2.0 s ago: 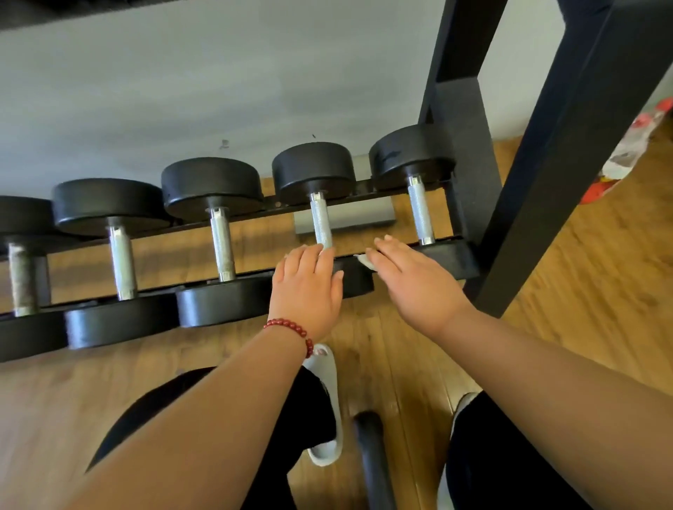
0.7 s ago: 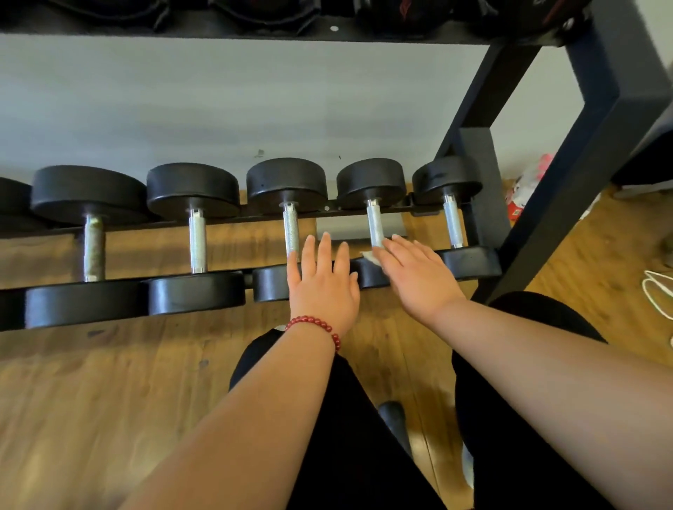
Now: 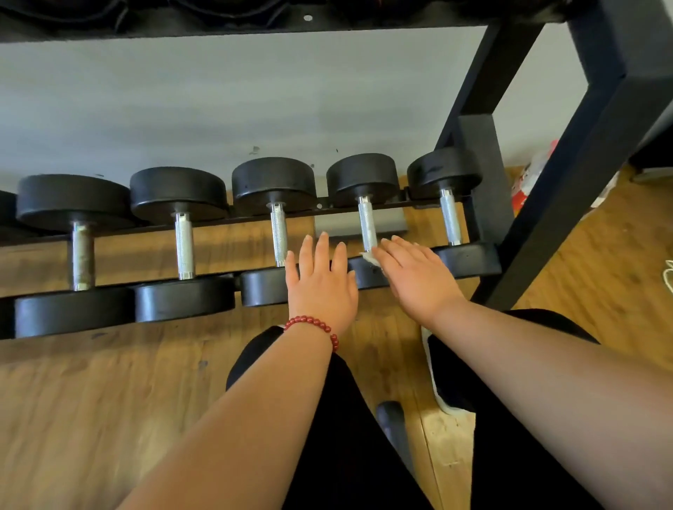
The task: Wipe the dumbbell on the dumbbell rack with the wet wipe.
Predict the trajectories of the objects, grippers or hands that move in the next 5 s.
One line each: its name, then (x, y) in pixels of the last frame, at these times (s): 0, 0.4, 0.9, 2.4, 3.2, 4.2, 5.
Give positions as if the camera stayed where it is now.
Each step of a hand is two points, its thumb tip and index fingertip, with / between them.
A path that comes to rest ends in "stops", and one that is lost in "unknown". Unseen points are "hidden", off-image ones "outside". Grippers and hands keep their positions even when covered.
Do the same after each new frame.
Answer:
white wet wipe: (370, 258) (381, 236) (361, 214) (357, 214) (361, 235) (361, 237) (375, 223)
left hand: (351, 266)/(339, 235) (362, 256)/(350, 237) (362, 244)/(356, 234) (360, 247)/(349, 230) (360, 246)/(350, 232) (354, 248)/(347, 238) (353, 248)/(348, 238)
right hand: (391, 270)/(371, 238) (400, 246)/(381, 221) (384, 230)/(359, 209) (379, 226)/(355, 216) (385, 245)/(358, 239) (385, 244)/(359, 241) (378, 222)/(373, 207)

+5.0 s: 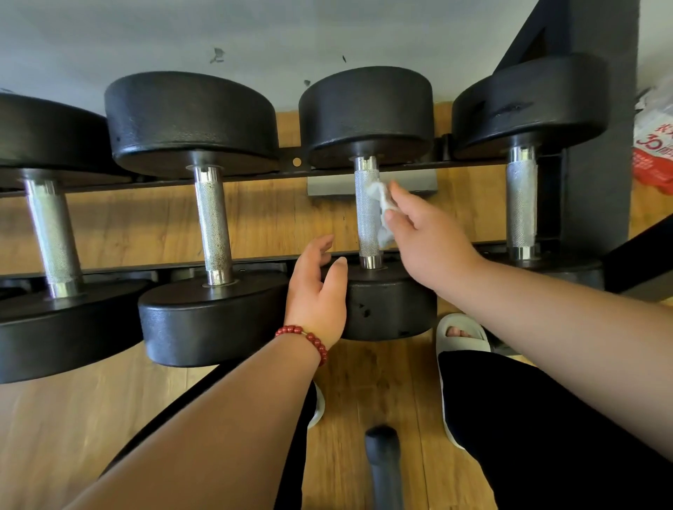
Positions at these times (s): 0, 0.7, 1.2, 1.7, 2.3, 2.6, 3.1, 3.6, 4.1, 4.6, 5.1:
white wet wipe: (383, 208) (372, 184) (376, 198) (374, 195) (381, 229) (378, 227) (385, 240) (382, 238) (384, 237) (382, 239) (395, 232)
right hand: (388, 209)/(384, 175) (356, 180)/(365, 167) (353, 208)/(364, 191) (355, 190)/(363, 179) (355, 246)/(367, 202) (356, 239)/(372, 203) (365, 255)/(377, 220) (360, 245)/(370, 231) (359, 244)/(368, 229) (364, 245)/(368, 235) (386, 227)/(377, 207)

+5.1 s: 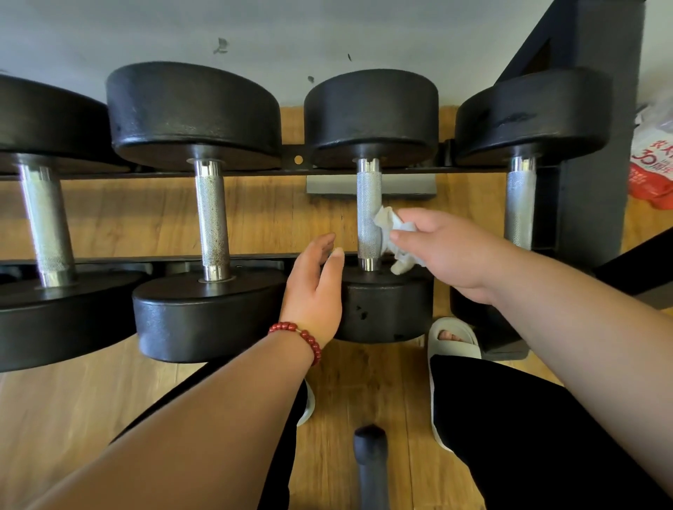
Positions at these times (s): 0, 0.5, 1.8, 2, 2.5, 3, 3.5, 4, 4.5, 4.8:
white wet wipe: (395, 236) (371, 224) (370, 193) (369, 177) (371, 169) (369, 194) (364, 217) (368, 194) (371, 180) (370, 175)
left hand: (334, 247)/(334, 228) (368, 216)/(372, 210) (373, 178)/(367, 199) (376, 166)/(371, 181) (382, 159)/(372, 175) (390, 188)/(372, 205) (377, 194)/(361, 205) (387, 173)/(374, 200) (391, 169)/(394, 194) (389, 157)/(362, 176)
right hand: (387, 230)/(378, 209) (375, 217)/(373, 205) (386, 251)/(383, 245) (385, 254)/(380, 255) (387, 256)/(382, 255) (389, 256)/(381, 251) stops

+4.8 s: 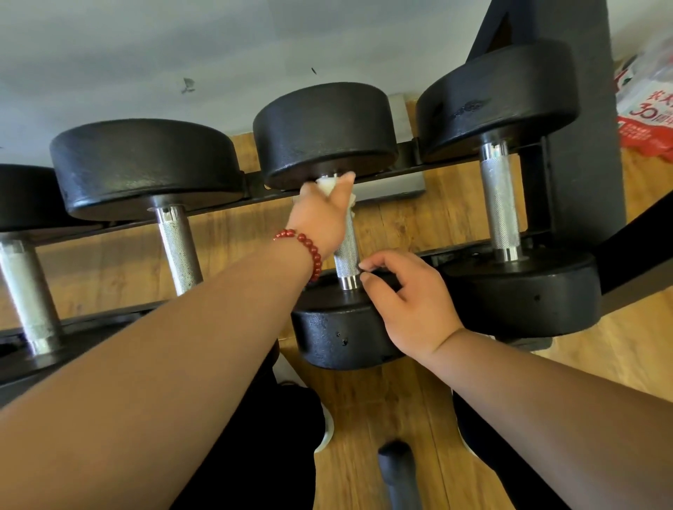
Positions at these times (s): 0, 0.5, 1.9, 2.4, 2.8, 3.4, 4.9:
white wet wipe: (335, 190) (341, 234) (330, 275) (332, 277) (331, 270) (330, 223) (332, 187)
left hand: (349, 170)/(329, 192) (358, 217)/(334, 234) (344, 276)/(348, 272) (349, 266)/(349, 267) (350, 271)/(346, 270) (344, 239)/(329, 188) (351, 178)/(333, 187)
right hand: (364, 269)/(357, 267) (365, 274)/(356, 267) (364, 274)/(365, 244) (364, 274)/(364, 244) (363, 281)/(366, 267) (368, 278)/(368, 255) (369, 278)/(365, 260)

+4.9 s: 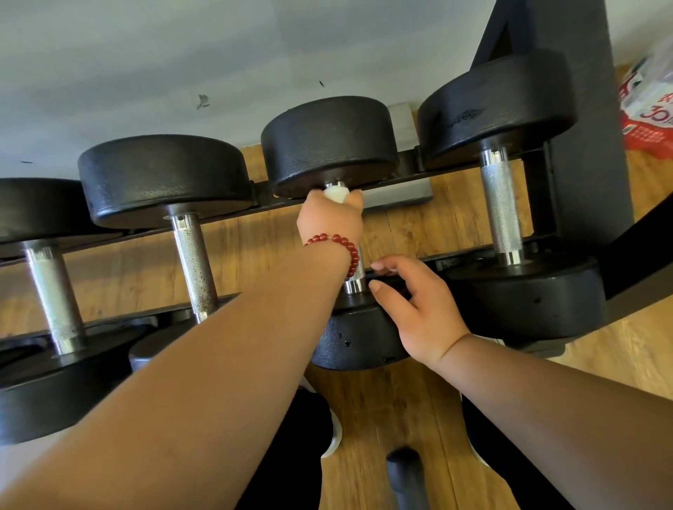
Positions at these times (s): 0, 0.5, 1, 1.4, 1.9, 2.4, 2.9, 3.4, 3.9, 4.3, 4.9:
white wet wipe: (336, 195) (340, 226) (342, 229) (344, 259) (347, 274) (327, 266) (319, 290) (280, 416) (186, 453) (138, 375) (142, 278)
left hand: (354, 185)/(337, 194) (343, 192)/(349, 202) (364, 212)/(358, 220) (369, 244)/(358, 246) (375, 276)/(359, 274) (346, 274)/(341, 273) (305, 318)/(317, 246) (256, 438)/(259, 347) (171, 481)/(154, 392) (131, 401)/(105, 325) (130, 299)/(131, 249)
right hand: (371, 281)/(367, 265) (371, 282)/(368, 266) (368, 281)/(369, 264) (369, 282)/(369, 265) (369, 281)/(368, 265) (369, 282)/(368, 261) (347, 302)/(353, 247) (339, 433)/(342, 328) (228, 498)/(217, 390) (194, 402)/(199, 326) (159, 320)/(185, 273)

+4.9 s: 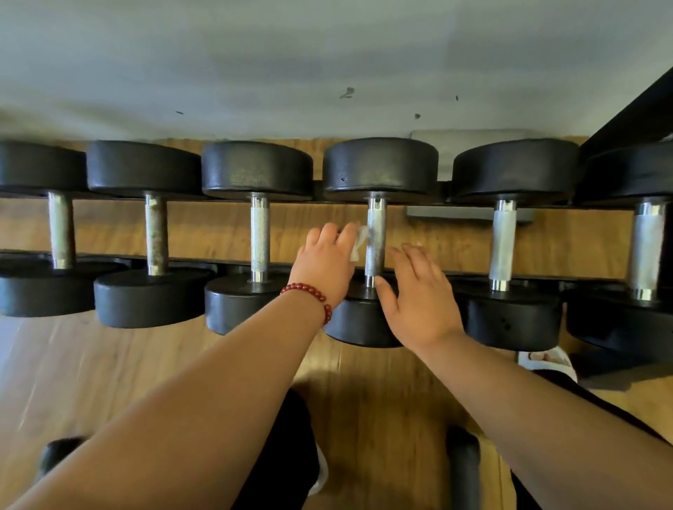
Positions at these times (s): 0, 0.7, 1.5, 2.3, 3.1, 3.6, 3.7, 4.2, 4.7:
white wet wipe: (359, 241) (377, 229) (378, 218) (345, 243) (361, 260) (364, 240) (364, 241) (355, 260) (361, 224)
left hand: (348, 254)/(354, 218) (387, 218)/(376, 223) (398, 206)/(390, 215) (364, 225)/(349, 232) (344, 239)/(353, 246) (342, 248)/(348, 235) (336, 248)/(345, 236) stops
right hand: (378, 275)/(390, 245) (381, 279)/(394, 253) (382, 282)/(389, 258) (382, 282)/(392, 258) (350, 274)/(354, 234) (374, 251)/(366, 228) (385, 252)/(362, 230) (374, 269)/(356, 260) (388, 233)/(362, 224)

